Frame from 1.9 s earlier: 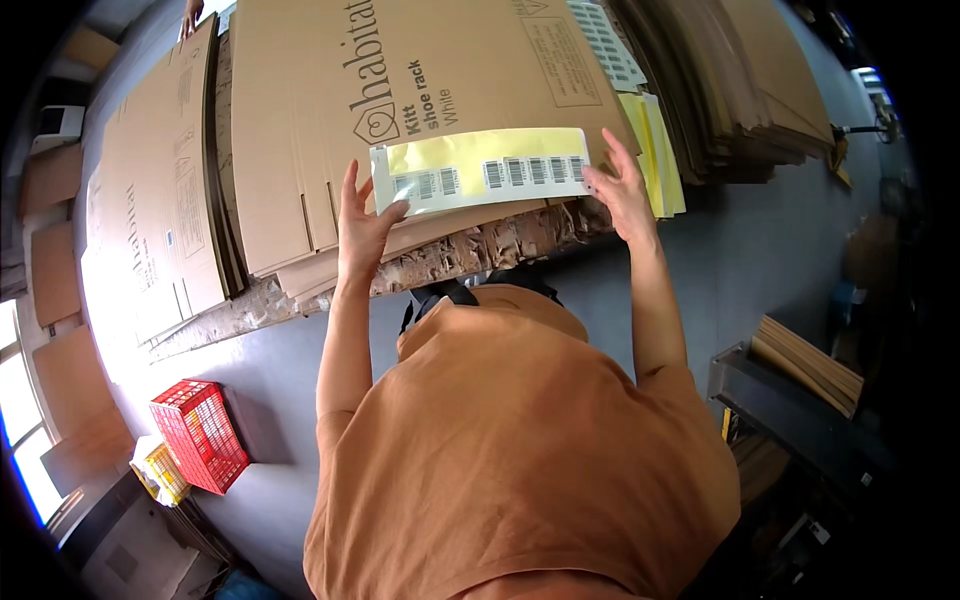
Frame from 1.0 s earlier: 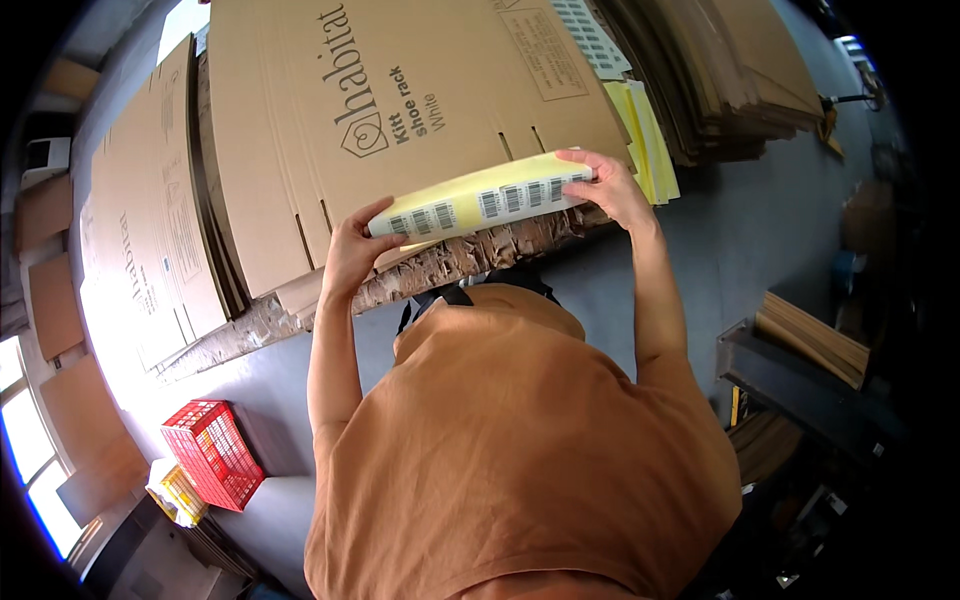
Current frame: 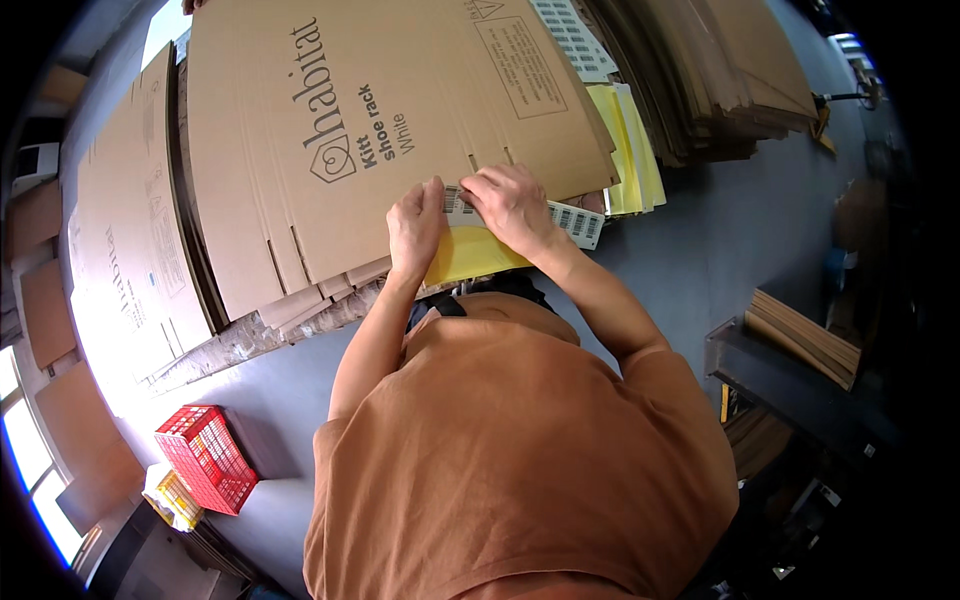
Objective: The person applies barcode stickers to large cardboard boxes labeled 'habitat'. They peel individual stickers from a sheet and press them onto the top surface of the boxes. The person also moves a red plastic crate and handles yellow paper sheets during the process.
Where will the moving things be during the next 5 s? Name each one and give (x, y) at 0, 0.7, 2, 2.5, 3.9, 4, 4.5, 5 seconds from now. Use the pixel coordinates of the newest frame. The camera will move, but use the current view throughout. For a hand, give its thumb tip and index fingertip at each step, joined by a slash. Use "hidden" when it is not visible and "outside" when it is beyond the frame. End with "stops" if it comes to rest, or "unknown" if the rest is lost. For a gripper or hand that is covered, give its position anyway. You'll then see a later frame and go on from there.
folded yellow barcode sticker sheet: (492, 246) (509, 222) (512, 245) (477, 290) (499, 242) (497, 235) (498, 203) (507, 189)
white barcode sticker: hidden hidden (471, 70) (437, 185) (167, 302) hidden hidden hidden
white barcode sticker: hidden hidden hidden hidden (488, 201) (486, 194) (477, 157) (477, 59)
left hand: (436, 182)/(435, 204) (448, 158)/(453, 178) (485, 169)/(479, 162) (437, 239)/(431, 233) (450, 201)/(440, 193) (448, 193)/(440, 186) (438, 164)/(430, 165) (439, 157)/(421, 162)
right hand: (471, 194)/(473, 188) (491, 170)/(490, 168) (471, 69)/(483, 45) (451, 179)/(463, 160) (497, 197)/(495, 187) (494, 187)/(494, 178) (477, 159)/(478, 150) (476, 59)/(478, 60)

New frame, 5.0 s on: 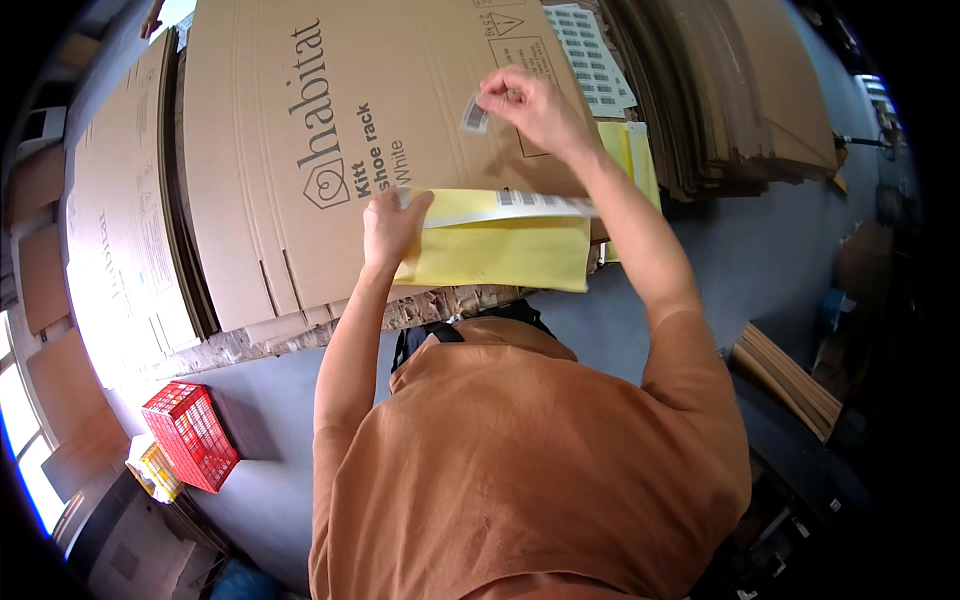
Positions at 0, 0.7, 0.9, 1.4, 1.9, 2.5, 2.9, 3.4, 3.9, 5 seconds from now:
folded yellow barcode sticker sheet: (498, 237) (518, 262) (519, 260) (473, 284) (431, 299) (420, 300) (419, 303) (451, 315) (438, 303) (465, 254)
white barcode sticker: hidden hidden hidden hidden (434, 263) (426, 221) (427, 229) (427, 229) hidden hidden
left hand: (431, 197)/(413, 198) (485, 182)/(473, 173) (478, 181)/(471, 173) (405, 220)/(389, 194) (405, 240)/(397, 236) (422, 251)/(418, 219) (425, 254)/(416, 228) (425, 254)/(401, 272) (395, 241)/(375, 267) (441, 179)/(438, 182)
right hand: (480, 100)/(483, 98) (460, 112)/(471, 97) (479, 96)/(499, 80) (475, 251)/(470, 234) (447, 248)/(456, 242) (435, 209)/(444, 207) (439, 215)/(448, 200) outside (485, 265)/(480, 220) (487, 201)/(483, 195)

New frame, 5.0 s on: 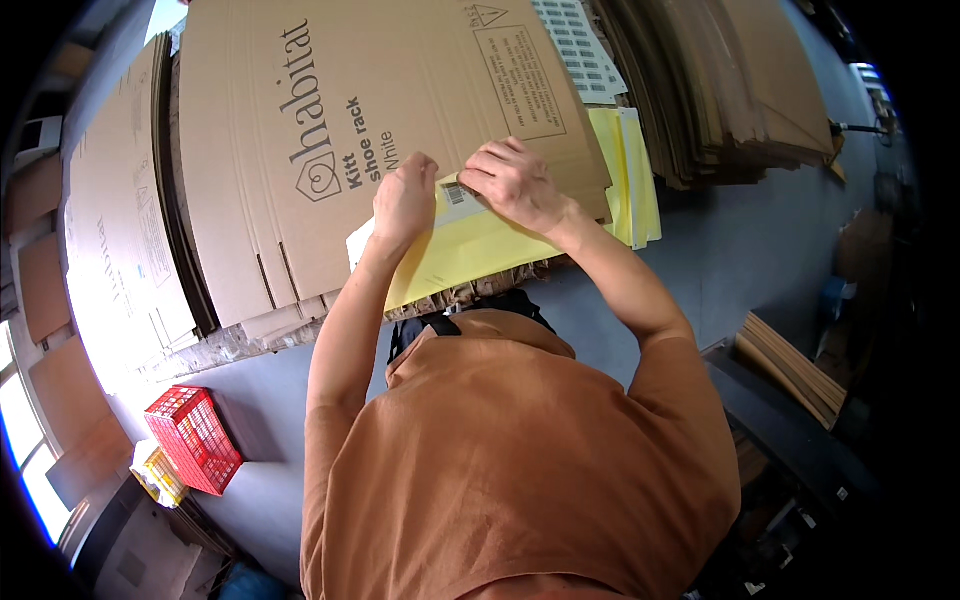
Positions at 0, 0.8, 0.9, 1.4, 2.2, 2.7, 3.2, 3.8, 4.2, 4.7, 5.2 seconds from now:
folded yellow barcode sticker sheet: (458, 240) (450, 223) (454, 222) (441, 252) (414, 290) (430, 290) (384, 294) (360, 292) (424, 281) (385, 248) (400, 223)
white barcode sticker: (454, 193) (460, 110) (460, 110) (454, 111) (454, 111) (454, 111) (454, 111) hidden hidden hidden hidden
white barcode sticker: hidden (491, 112) (491, 114) (480, 106) (426, 204) (428, 203) (428, 203) hidden hidden hidden hidden
left hand: (430, 167)/(428, 170) (461, 162)/(462, 129) (466, 162)/(464, 130) (454, 192)/(459, 166) (421, 242)/(422, 213) (442, 234)/(428, 201) (363, 248)/(350, 230) (419, 235)/(422, 209) (432, 196)/(428, 186) (429, 184)/(431, 165) (478, 161)/(476, 131)
right hand: (476, 184)/(471, 179) (465, 102)/(468, 101) (464, 102)/(468, 100) (482, 94)/(500, 75) (433, 199)/(450, 180) (436, 141)/(461, 99) (431, 278)/(427, 247) (447, 243)/(444, 235) (464, 228)/(461, 226) (470, 103)/(473, 103) (465, 107)/(468, 95)

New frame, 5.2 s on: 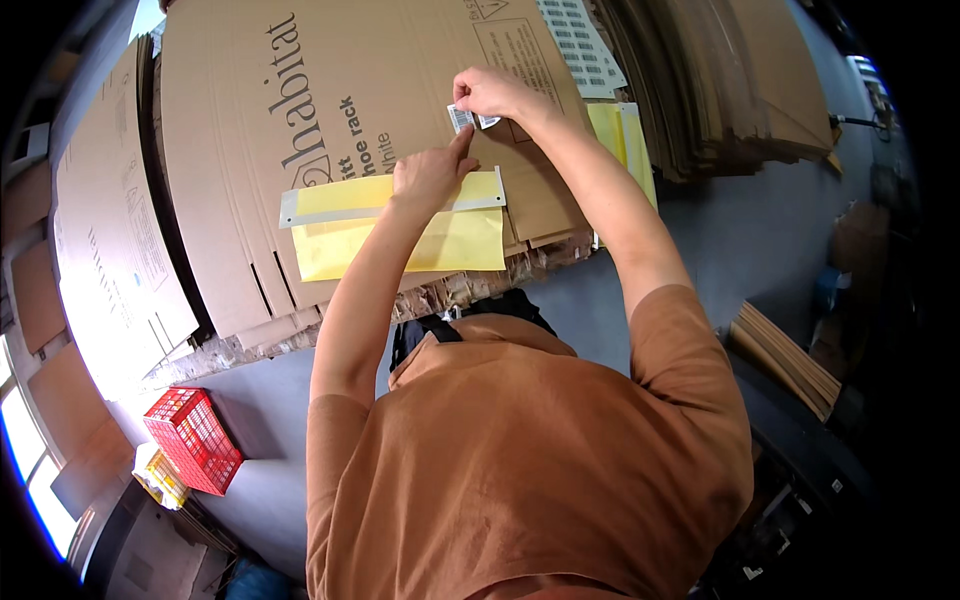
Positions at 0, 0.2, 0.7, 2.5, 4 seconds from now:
folded yellow barcode sticker sheet: (393, 225) (386, 249) (362, 325) (636, 182) (622, 178)
white barcode sticker: (487, 118) (481, 101) (424, 212) hidden hidden
left hand: (474, 162)/(471, 130) (467, 191)/(468, 160) (418, 260)/(413, 245) (454, 267)/(466, 235) (448, 264)/(452, 238)
right hand: (460, 104)/(462, 91) (476, 88)/(486, 57) (435, 206)/(449, 180) (635, 165)/(649, 163) (609, 62)/(606, 65)

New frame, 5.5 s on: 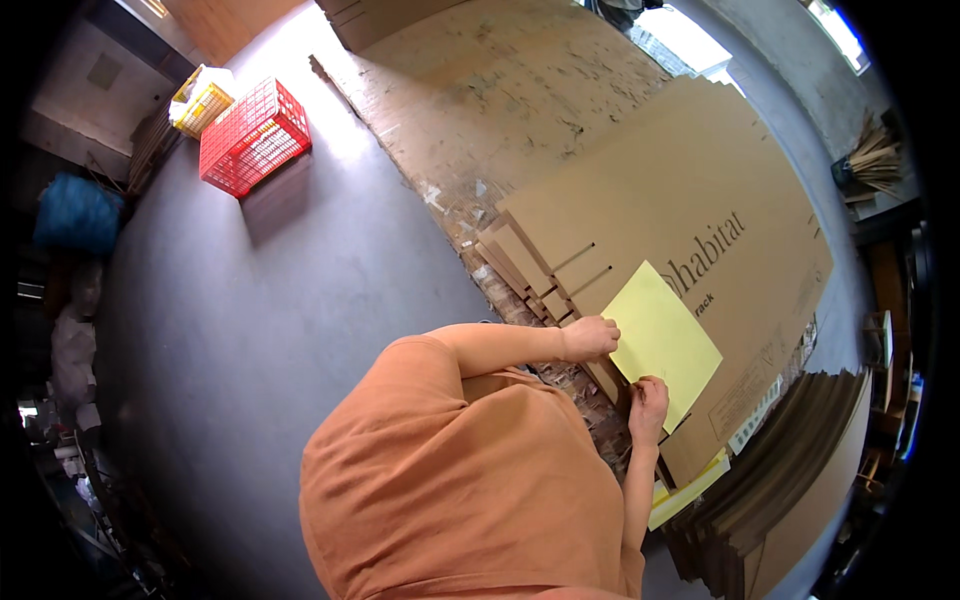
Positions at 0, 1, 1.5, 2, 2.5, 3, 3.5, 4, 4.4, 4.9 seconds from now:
full yellow-backed barcode sticker sheet: (660, 342) (658, 342) (660, 336) (457, 276) (265, 217) (217, 177) (221, 154) (228, 120) (217, 112) (238, 114)
red plastic crate: (255, 138) (255, 138) (255, 138) (255, 138) (255, 138) (255, 138) (255, 138) (254, 140) (256, 134) (245, 209)
left hand: (600, 358)/(600, 350) (593, 331)/(588, 321) (591, 323)/(584, 314) (415, 272)/(420, 270) (255, 247)/(255, 245) (195, 218)/(197, 223) (199, 192)/(201, 198) (218, 152)/(221, 155) (221, 133)/(225, 136) (241, 140)/(243, 144)
right hand: (635, 387)/(639, 385) (649, 387)/(653, 394) (652, 387)/(657, 392) (529, 299)/(536, 308) (299, 186)/(308, 191) (291, 126)/(302, 127) (288, 115)/(303, 107) (262, 94)/(268, 92) (203, 138)/(203, 135) (194, 138)/(195, 150)

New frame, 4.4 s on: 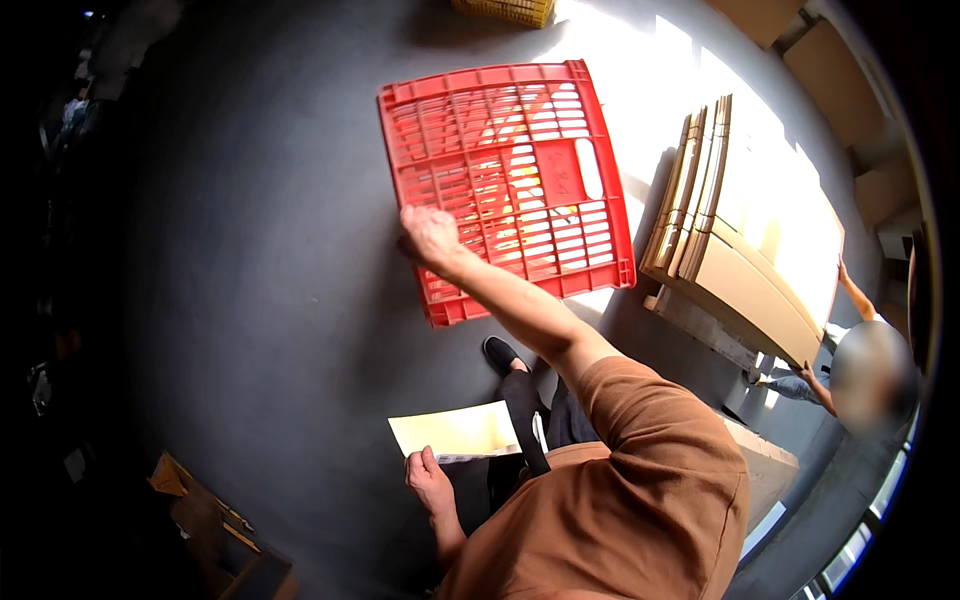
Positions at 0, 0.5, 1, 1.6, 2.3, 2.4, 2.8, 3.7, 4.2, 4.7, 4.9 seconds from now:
full yellow-backed barcode sticker sheet: (456, 432) (485, 435) (572, 406) (592, 367) (612, 342) (613, 345) (585, 365) (430, 526) (419, 583) outside outside
red plastic crate: (507, 187) (387, 287) (370, 374) stops
bunch of folded yellow backing papers: hidden (545, 187) (545, 187) (578, 96) (544, 174) (514, 191) (387, 327) (350, 469) stops
left hand: (427, 447)/(428, 456) (447, 428)/(442, 443) (526, 402)/(522, 419) (553, 366)/(552, 388) (595, 361)/(606, 375) (601, 367)/(612, 380) (599, 395)/(597, 397) (408, 538)/(414, 534) (426, 593)/(432, 588) outside outside
right hand: (409, 236)/(415, 227) (373, 433)/(360, 427) (564, 220)/(558, 215) (589, 118)/(588, 112) (565, 183)/(554, 179) (543, 195)/(528, 192) (406, 299)/(390, 305) (411, 197)/(411, 183) (264, 481)/(266, 481) (292, 514)/(289, 507) (312, 554)/(309, 548)

